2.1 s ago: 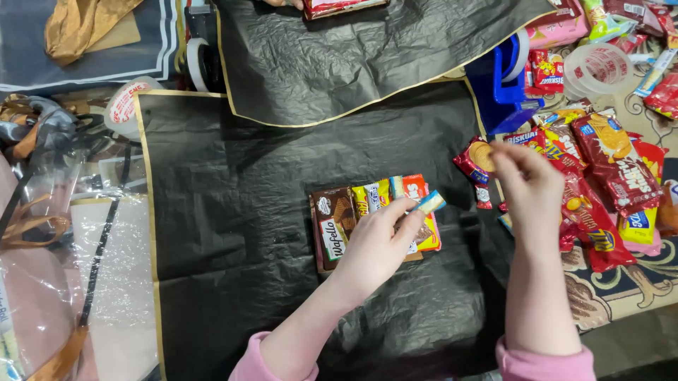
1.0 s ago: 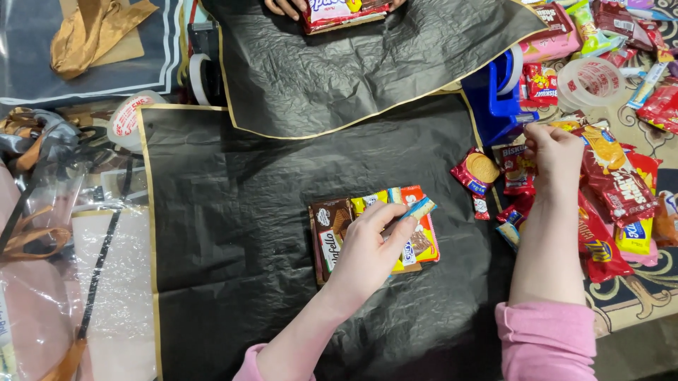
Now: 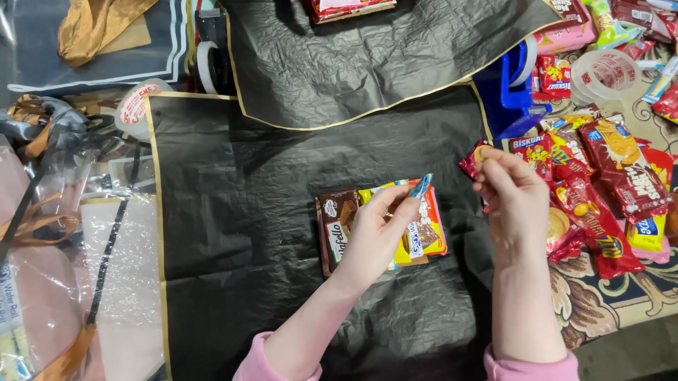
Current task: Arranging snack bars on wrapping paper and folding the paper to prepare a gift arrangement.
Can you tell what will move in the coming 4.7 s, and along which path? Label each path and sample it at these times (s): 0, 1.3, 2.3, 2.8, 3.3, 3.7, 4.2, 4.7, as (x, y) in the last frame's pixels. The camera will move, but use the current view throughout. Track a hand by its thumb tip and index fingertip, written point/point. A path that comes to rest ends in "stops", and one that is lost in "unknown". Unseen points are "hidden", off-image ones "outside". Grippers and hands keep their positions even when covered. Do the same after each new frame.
blue and white wafer roll stick: (421, 188) (436, 210) (413, 189) (413, 224) (408, 216) (412, 222) (442, 212) (421, 216)
left hand: (416, 201)/(418, 189) (429, 220)/(434, 199) (408, 204)/(412, 185) (399, 196)/(411, 194) (386, 186)/(386, 182) (396, 190)/(399, 191) (412, 224)/(406, 185) (411, 242)/(401, 187)
right hand: (485, 161)/(486, 151) (447, 216)/(456, 211) (415, 193)/(420, 194) (414, 233)/(403, 227) (413, 243)/(418, 228) (426, 258)/(426, 240) (453, 239)/(460, 227) (431, 241)/(435, 231)

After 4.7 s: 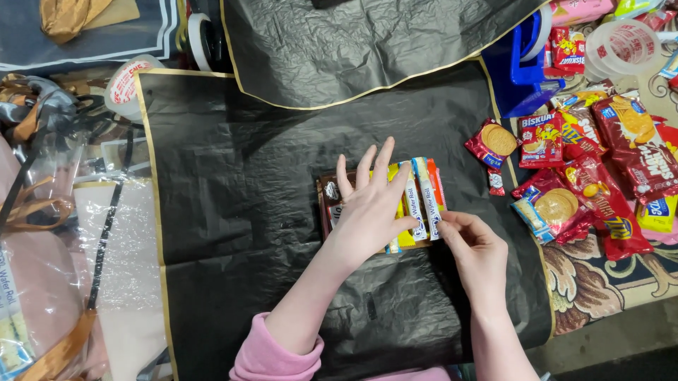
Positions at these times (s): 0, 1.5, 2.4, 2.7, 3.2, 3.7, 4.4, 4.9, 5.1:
blue and white wafer roll stick: (427, 198) (427, 199) (407, 203) stops
left hand: (417, 224)/(407, 168) (359, 192)/(354, 164) (388, 212)/(387, 164) (403, 215)/(393, 167) (410, 221)/(404, 169) (391, 230)/(394, 168) (391, 228)/(386, 164) (387, 224)/(376, 170) (386, 221)/(374, 171)
right hand: (437, 224)/(442, 214) (432, 209)/(434, 191) (414, 209)/(417, 199) (422, 205)/(425, 199) (418, 213)/(422, 197) (408, 245)/(419, 219) (423, 235)/(424, 214) (418, 230)/(421, 208) (415, 232)/(417, 215)

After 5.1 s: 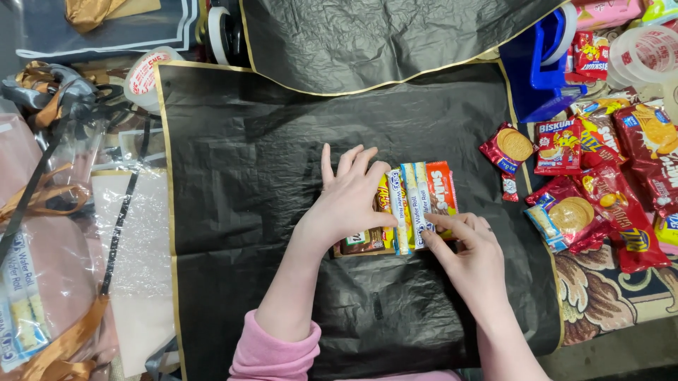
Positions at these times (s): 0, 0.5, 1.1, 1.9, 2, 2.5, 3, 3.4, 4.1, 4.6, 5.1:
blue and white wafer roll stick: (415, 205) (415, 208) (420, 212) (416, 203) (415, 203) (403, 188) (474, 186) (441, 186) (424, 208) (389, 208) (382, 209)
left hand: (397, 222)/(386, 171) (407, 224)/(397, 160) (425, 253)/(428, 166) (427, 241)/(415, 161) (424, 238)/(415, 166) (414, 180)/(405, 161) (441, 203)/(451, 184) (397, 169)/(401, 158) (368, 175)/(374, 169) (357, 190)/(360, 181) (360, 191)/(364, 176)
right hand: (425, 234)/(429, 217) (442, 230)/(446, 217) (432, 242)/(432, 216) (439, 208)/(438, 181) (435, 202)/(434, 173) (419, 238)/(440, 235) (431, 223)/(444, 216) (479, 210)/(491, 196) (436, 254)/(442, 242) (399, 250)/(404, 241) (390, 252)/(388, 240)

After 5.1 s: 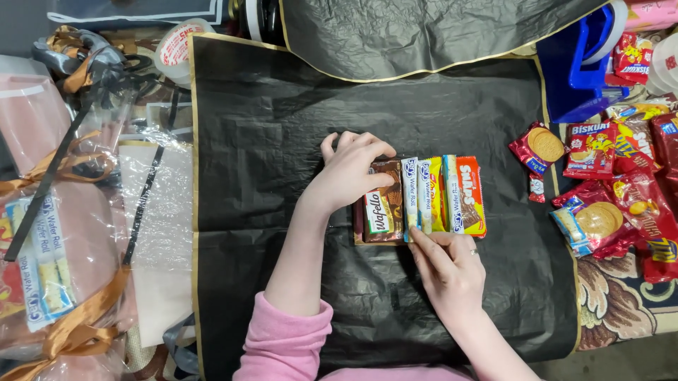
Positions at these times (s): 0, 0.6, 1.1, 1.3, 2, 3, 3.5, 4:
blue and white wafer roll stick: (411, 198) (446, 197) (414, 197) (411, 197) (409, 199) (411, 199) (417, 199) (449, 196)
left hand: (389, 178)/(393, 163) (421, 190)/(422, 163) (404, 170)/(406, 164) (410, 188)/(409, 161) (412, 190)/(409, 159) (411, 198)/(409, 159) (420, 188)/(419, 158) (448, 176)/(446, 158)
right hand: (416, 241)/(416, 229) (462, 237)/(464, 231) (425, 237)/(421, 231) (421, 242)/(417, 232) (454, 223)/(458, 209) (454, 217)/(461, 203) (457, 217)/(466, 205) (447, 242)/(467, 218)

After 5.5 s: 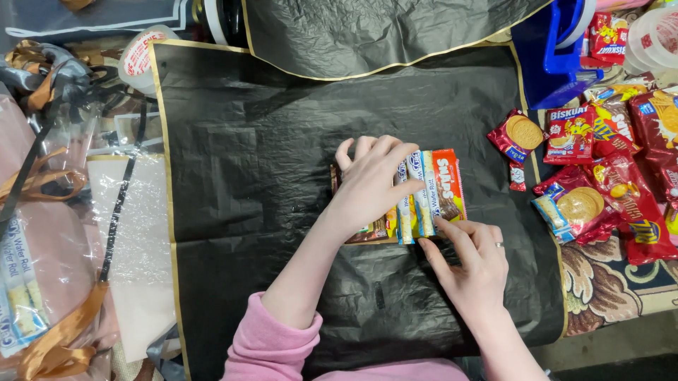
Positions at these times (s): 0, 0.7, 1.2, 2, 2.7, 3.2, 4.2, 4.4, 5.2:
small red and white candy packet: (517, 177) (517, 177) (517, 177) (517, 177) (517, 177) (517, 177) (457, 189) stops
left hand: (422, 184)/(417, 158) (407, 173)/(402, 155) (430, 192)/(429, 152) (427, 199)/(424, 156) (426, 202)/(421, 163) (426, 192)/(425, 165) (449, 281)/(449, 248) (451, 282)/(446, 264) (355, 205)/(340, 168)
right hand: (426, 236)/(438, 220) (445, 229)/(447, 217) (444, 225)/(450, 212) (448, 223)/(454, 210) (442, 201)/(445, 184) (484, 186)/(482, 175) (462, 188)/(467, 191) (461, 188)/(463, 192) (460, 189)/(461, 185)

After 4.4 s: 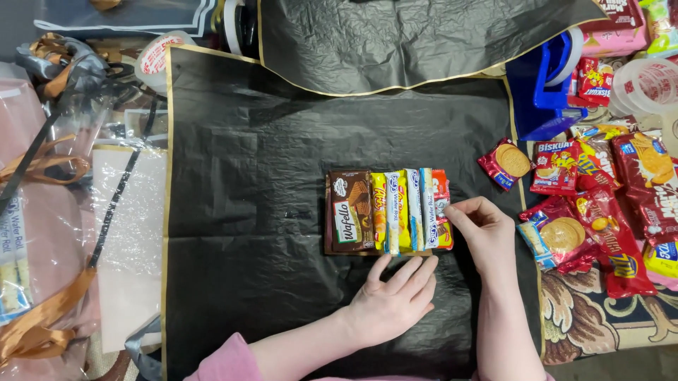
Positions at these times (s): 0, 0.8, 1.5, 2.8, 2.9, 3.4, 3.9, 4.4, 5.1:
strip of clear tape: hidden hidden hidden hidden hidden (599, 157) hidden hidden (479, 176)
left hand: (432, 298)/(428, 279) (345, 215)/(334, 178) (358, 232)/(354, 180) (391, 180)/(398, 180) (427, 172)/(433, 175) (561, 128)/(556, 140) (580, 120)/(576, 135) (590, 120)/(585, 116) (349, 118)/(345, 117)
right hand: (448, 208)/(450, 212) (448, 208)/(449, 205) (449, 207)/(449, 203) (575, 95)/(570, 99) (570, 94)/(566, 104) (603, 173)/(606, 182) (599, 236)/(606, 250) (611, 235)/(614, 240) (504, 187)/(509, 181)

